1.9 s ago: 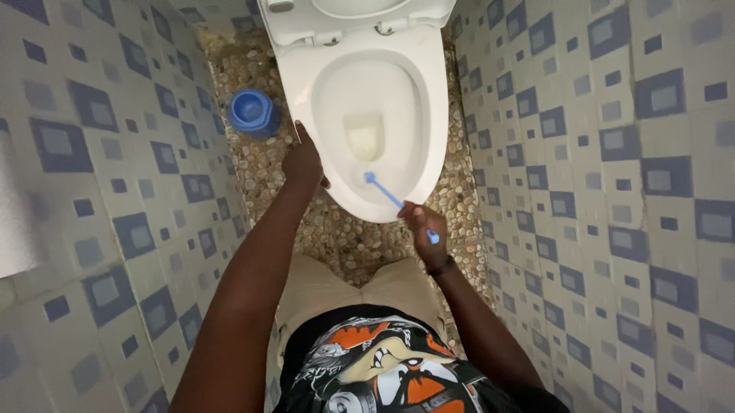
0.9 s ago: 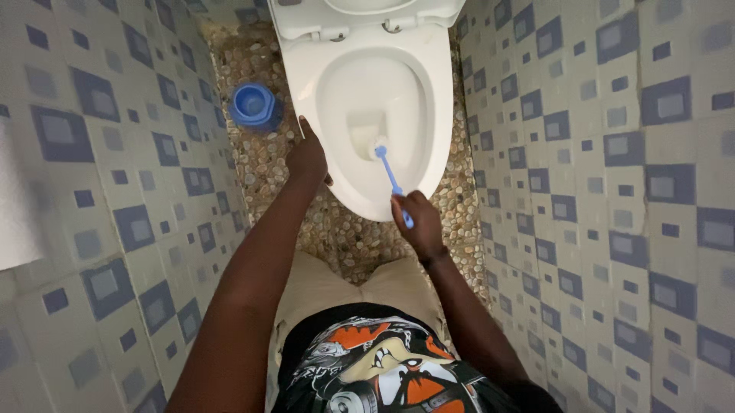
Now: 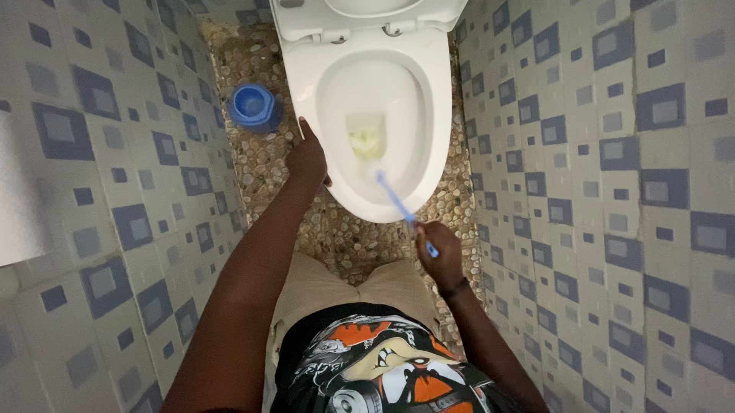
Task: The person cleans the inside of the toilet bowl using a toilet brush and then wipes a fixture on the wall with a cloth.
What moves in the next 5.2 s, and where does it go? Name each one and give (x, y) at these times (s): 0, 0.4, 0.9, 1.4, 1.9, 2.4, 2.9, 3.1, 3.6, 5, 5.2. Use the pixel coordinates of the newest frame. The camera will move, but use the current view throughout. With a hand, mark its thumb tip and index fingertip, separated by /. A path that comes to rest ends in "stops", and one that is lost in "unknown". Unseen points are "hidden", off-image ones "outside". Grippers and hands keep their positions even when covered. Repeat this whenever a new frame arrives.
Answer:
blue toilet brush with white bristles: (402, 208) (396, 210) (424, 186) (379, 168) (386, 167) (373, 195) (382, 195) (373, 183) (367, 173) (409, 176) (393, 189)
left hand: (321, 160)/(296, 119) (316, 150)/(297, 113) (311, 130)/(297, 135) (320, 164)/(296, 117) (323, 175)/(293, 119) (316, 153)/(298, 117) (321, 163)/(298, 119) (315, 147)/(297, 114) (320, 169)/(294, 117) (328, 172)/(297, 115) (326, 167)/(295, 119)
right hand: (415, 225)/(411, 229) (407, 229)/(404, 234) (433, 213)/(432, 209) (379, 178)/(383, 175) (401, 181)/(405, 180) (394, 229)/(397, 211) (413, 228)/(412, 210) (405, 220)/(401, 197) (393, 214)/(390, 188) (432, 209)/(421, 185) (418, 214)/(413, 197)

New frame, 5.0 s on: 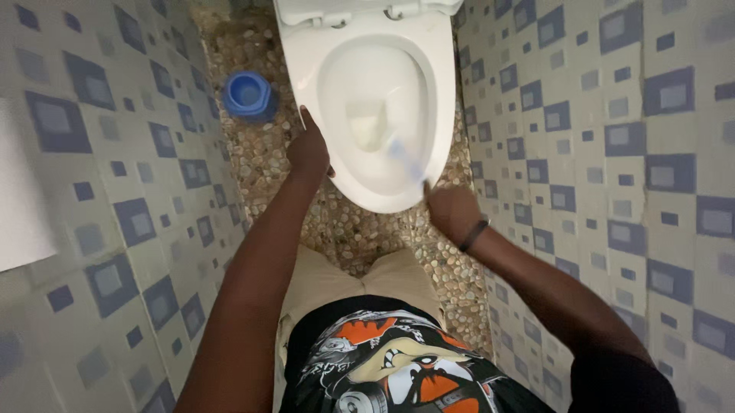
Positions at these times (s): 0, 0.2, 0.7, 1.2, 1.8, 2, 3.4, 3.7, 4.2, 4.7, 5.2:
blue toilet brush with white bristles: (413, 168) (397, 181) (382, 149) (398, 194) (420, 182) (392, 200) (407, 181) (403, 180) (424, 192) (426, 198) (396, 156)
left hand: (330, 164)/(297, 106) (327, 159)/(295, 110) (329, 172)/(296, 110) (320, 143)/(297, 107) (319, 146)/(296, 109) (324, 167)/(296, 113) (311, 118)/(304, 133) (320, 147)/(296, 108) stops
right hand: (437, 200)/(425, 177) (423, 206)/(417, 188) (391, 156)/(393, 153) (409, 207)/(412, 223) (422, 203)/(424, 221) (422, 208)/(418, 229) (437, 189)/(423, 206) (457, 184)/(447, 194) (474, 191)/(472, 200) (487, 192)/(473, 208) (404, 162)/(403, 170)

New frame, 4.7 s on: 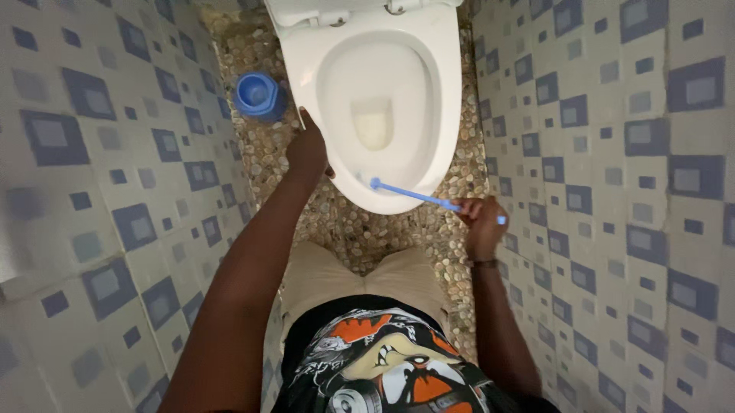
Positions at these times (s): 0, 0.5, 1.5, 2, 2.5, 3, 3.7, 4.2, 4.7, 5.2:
blue toilet brush with white bristles: (427, 198) (395, 156) (419, 159) (427, 183) (450, 179) (415, 175) (401, 172) (385, 140) (408, 189) (403, 209)
left hand: (323, 149)/(298, 105) (322, 150)/(300, 108) (327, 165)/(296, 111) (328, 169)/(298, 113) (320, 144)/(297, 105) (324, 147)/(300, 108) (328, 135)/(302, 109) (327, 155)/(301, 108) (321, 141)/(300, 112) (330, 156)/(301, 110)
right hand: (492, 193)/(476, 210) (403, 162)/(403, 170) (389, 200)/(408, 213) (440, 181)/(433, 196) (513, 142)/(506, 169) (468, 157)/(462, 167) (446, 172)/(432, 186) (384, 136)/(382, 145) (431, 199)/(418, 204) (416, 222)/(412, 245)

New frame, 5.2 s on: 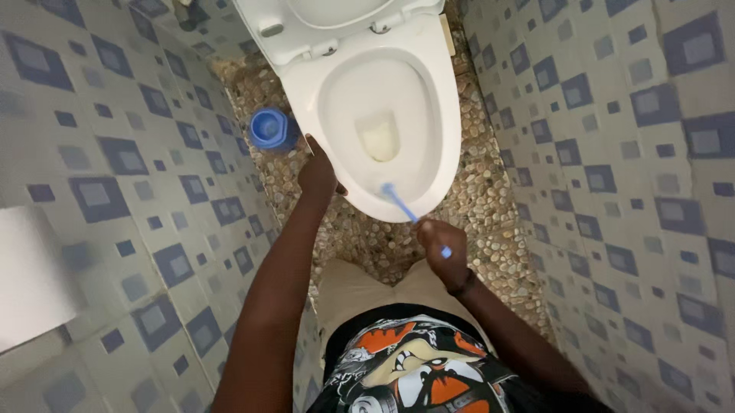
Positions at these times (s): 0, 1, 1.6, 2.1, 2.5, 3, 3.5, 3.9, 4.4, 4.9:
blue toilet brush with white bristles: (411, 215) (418, 197) (394, 148) (422, 188) (385, 179) (383, 168) (409, 193) (396, 166) (362, 165) (370, 159)
left hand: (339, 174)/(305, 136) (311, 134)/(335, 158) (312, 137)/(313, 157) (342, 156)/(305, 132) (309, 138)/(329, 155) (310, 133)/(332, 158) (306, 134)/(327, 152) (307, 137)/(319, 153) stops
right hand: (426, 225)/(426, 248) (397, 228)/(411, 234) (392, 144)/(397, 157) (431, 202)/(426, 204) (427, 181)/(411, 198) (410, 184)/(412, 186) (444, 198)/(436, 204) (407, 178)/(407, 171) (386, 165)/(396, 173) (362, 159)/(364, 163)

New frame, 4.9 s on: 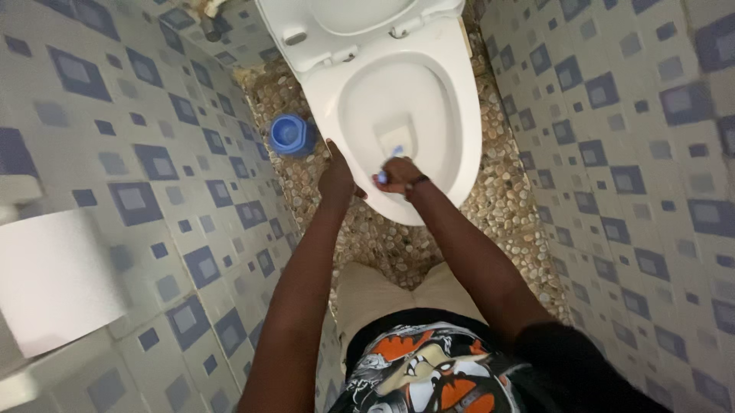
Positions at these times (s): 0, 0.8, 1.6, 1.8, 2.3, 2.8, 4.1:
blue toilet brush with white bristles: (389, 164) (405, 167) (407, 161) stops
left hand: (331, 145)/(340, 160) (346, 149)/(330, 152) (354, 175)/(327, 144) (333, 146)/(335, 157) (355, 169)/(326, 144) (347, 154)/(325, 140) (346, 151)/(329, 148)
right hand: (381, 164)/(383, 168) (405, 181)/(411, 186) (407, 168)/(409, 175) (413, 174)/(411, 180) (407, 173)/(408, 177) (409, 171)/(412, 176) (415, 159)/(410, 168)

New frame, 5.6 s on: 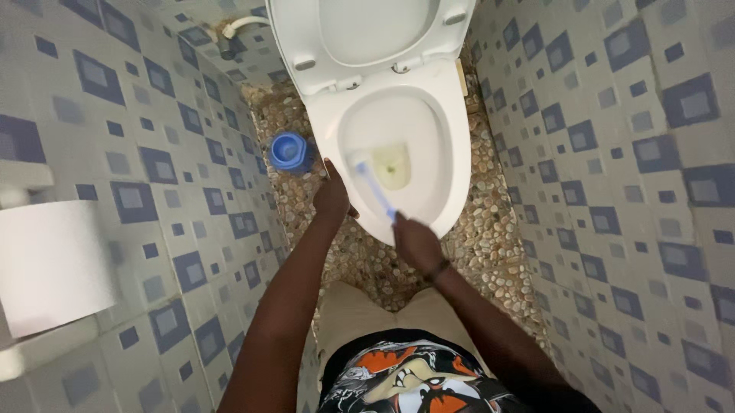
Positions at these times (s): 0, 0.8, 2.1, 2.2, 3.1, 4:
blue toilet brush with white bristles: (382, 200) (434, 152) (409, 207) (411, 199) (389, 194) (400, 216)
left hand: (349, 198)/(322, 159) (350, 199)/(322, 156) (344, 188)/(322, 159) (349, 196)/(322, 154) (347, 192)/(324, 155) (356, 185)/(325, 153)
right hand: (395, 225)/(397, 218) (451, 169)/(443, 166) (435, 233)/(437, 223) (427, 218)/(431, 218) (415, 215)/(409, 209) (428, 240)/(424, 228)

